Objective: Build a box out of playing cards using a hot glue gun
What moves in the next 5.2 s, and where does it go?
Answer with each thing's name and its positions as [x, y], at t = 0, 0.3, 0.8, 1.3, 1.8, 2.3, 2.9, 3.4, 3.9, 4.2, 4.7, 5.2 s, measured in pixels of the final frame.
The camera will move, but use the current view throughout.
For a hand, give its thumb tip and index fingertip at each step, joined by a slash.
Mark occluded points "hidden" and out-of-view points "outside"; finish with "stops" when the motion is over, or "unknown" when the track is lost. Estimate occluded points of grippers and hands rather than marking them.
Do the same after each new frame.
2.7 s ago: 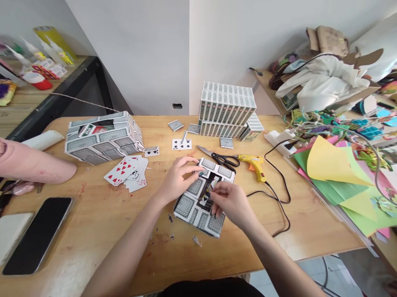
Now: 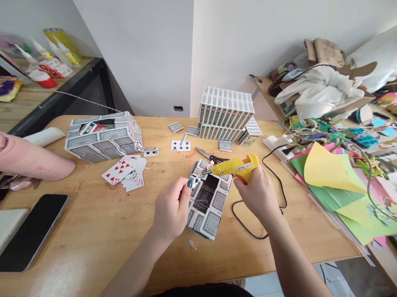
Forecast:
yellow hot glue gun: [239, 167] [242, 165] [245, 164] [261, 168] [259, 171] [257, 174] stops
narrow strip of face card: [198, 177] [200, 176] [201, 183] [199, 175] [200, 175] [203, 179] [242, 176] [207, 194] [208, 196] [203, 191] [202, 193] hidden
left hand: [189, 186]/[190, 196] [189, 189]/[190, 197] [191, 195]/[194, 201] [182, 188]/[185, 197] [185, 189]/[187, 197] [185, 191]/[187, 199] [168, 184]/[176, 194] [177, 186]/[179, 188] [179, 183]/[181, 183] [179, 185]/[181, 185] [183, 198]/[189, 184] [184, 202]/[193, 186]
right hand: [239, 176]/[240, 165] [242, 174]/[245, 166] [244, 172]/[249, 163] [256, 173]/[272, 172] [240, 164]/[235, 167] [224, 164]/[225, 176] [259, 170]/[261, 181] [215, 182]/[218, 192] [213, 180]/[214, 194] [209, 181]/[208, 193] [205, 185]/[203, 197] [204, 185]/[202, 196]

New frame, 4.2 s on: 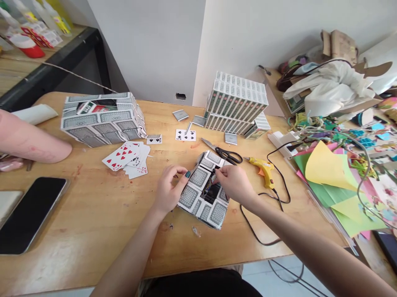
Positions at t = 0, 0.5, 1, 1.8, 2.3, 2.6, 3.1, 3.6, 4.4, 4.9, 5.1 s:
left hand: [186, 175]/[188, 175] [192, 188]/[197, 174] [192, 192]/[201, 176] [190, 189]/[197, 179] [190, 189]/[198, 180] [190, 189]/[198, 180] [189, 189]/[198, 180] [189, 189]/[198, 182] [190, 189]/[196, 176] [190, 188]/[193, 172] [190, 187]/[192, 172]
right hand: [216, 172]/[215, 184] [212, 176]/[209, 187] [210, 176]/[209, 186] [211, 176]/[209, 183] [217, 178]/[216, 185] [216, 180]/[212, 186] [207, 183]/[203, 184] [203, 180]/[201, 181] [197, 181]/[205, 184] [199, 183]/[203, 184] [200, 183]/[205, 184]

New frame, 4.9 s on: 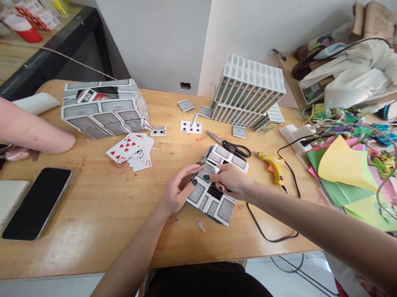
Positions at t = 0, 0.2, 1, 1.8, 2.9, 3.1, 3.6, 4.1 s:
left hand: [196, 183]/[199, 166] [195, 182]/[198, 166] [195, 181]/[199, 167] [196, 181]/[204, 168] [200, 190]/[204, 166] [200, 189]/[203, 167] [199, 188]/[200, 164] [200, 190]/[210, 174]
right hand: [205, 178]/[210, 180] [206, 178]/[212, 180] [203, 179]/[216, 179] [203, 180]/[215, 181] [216, 198]/[210, 189] [216, 198]/[210, 189] [220, 186]/[214, 175] [238, 172]/[232, 165]

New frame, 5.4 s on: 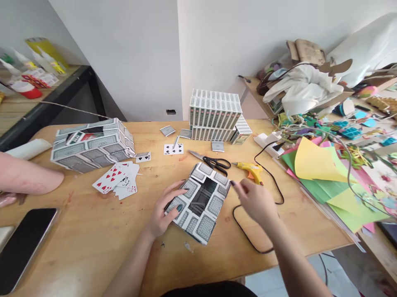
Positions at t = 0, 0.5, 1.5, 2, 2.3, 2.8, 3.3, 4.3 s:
left hand: [179, 207]/[187, 193] [178, 207]/[186, 192] [180, 209]/[184, 188] [171, 203]/[169, 185] [183, 194]/[179, 169] [181, 192]/[179, 171] [181, 202]/[180, 195] [185, 177]/[187, 174]
right hand: [233, 181]/[241, 195] [226, 185]/[227, 200] [224, 189]/[223, 177] [215, 177]/[213, 172] [193, 187]/[192, 195] [189, 184]/[188, 190] [188, 187]/[189, 194] [190, 197]/[192, 206]

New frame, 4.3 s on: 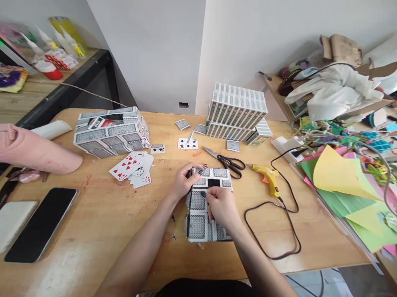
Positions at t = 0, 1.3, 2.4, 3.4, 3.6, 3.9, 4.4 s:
left hand: [201, 174]/[204, 170] [200, 180]/[209, 176] [195, 175]/[199, 177] [193, 175]/[201, 171] [196, 175]/[200, 172] [196, 174]/[202, 170] [191, 174]/[194, 177]
right hand: [205, 194]/[207, 204] [204, 181]/[204, 186] [204, 182]/[200, 185] [205, 185]/[204, 188] [206, 185]/[204, 188] [206, 185]/[202, 184] [204, 182]/[203, 182]

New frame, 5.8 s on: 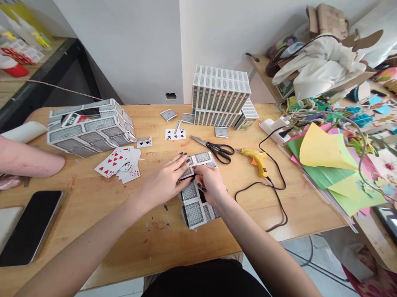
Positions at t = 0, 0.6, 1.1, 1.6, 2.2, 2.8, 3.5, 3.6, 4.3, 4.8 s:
flat playing-card box with dark slot: [201, 190] [196, 192] [197, 181] [196, 179] [195, 178] [196, 179] [195, 179] [195, 179] [195, 181] [195, 185]
black spades playing card: [176, 134] [176, 134] [176, 134] [176, 134] [176, 134] [178, 135] [149, 141] [176, 151] [199, 172] [199, 173]
left hand: [189, 178]/[191, 165] [181, 186]/[186, 174] [184, 197]/[176, 180] [191, 197]/[191, 182] [173, 177]/[182, 169] [173, 141]/[170, 130] [142, 141]/[144, 145] [161, 147]/[162, 155] [184, 169]/[188, 175] [195, 177]/[192, 172]
right hand: [195, 170]/[200, 174] [202, 178]/[198, 171] [220, 192]/[229, 174] [210, 182]/[220, 163] [211, 181]/[223, 163] [211, 181]/[221, 165] [213, 180]/[221, 165] [217, 178]/[222, 165] [222, 176]/[226, 164] [206, 164]/[201, 157]

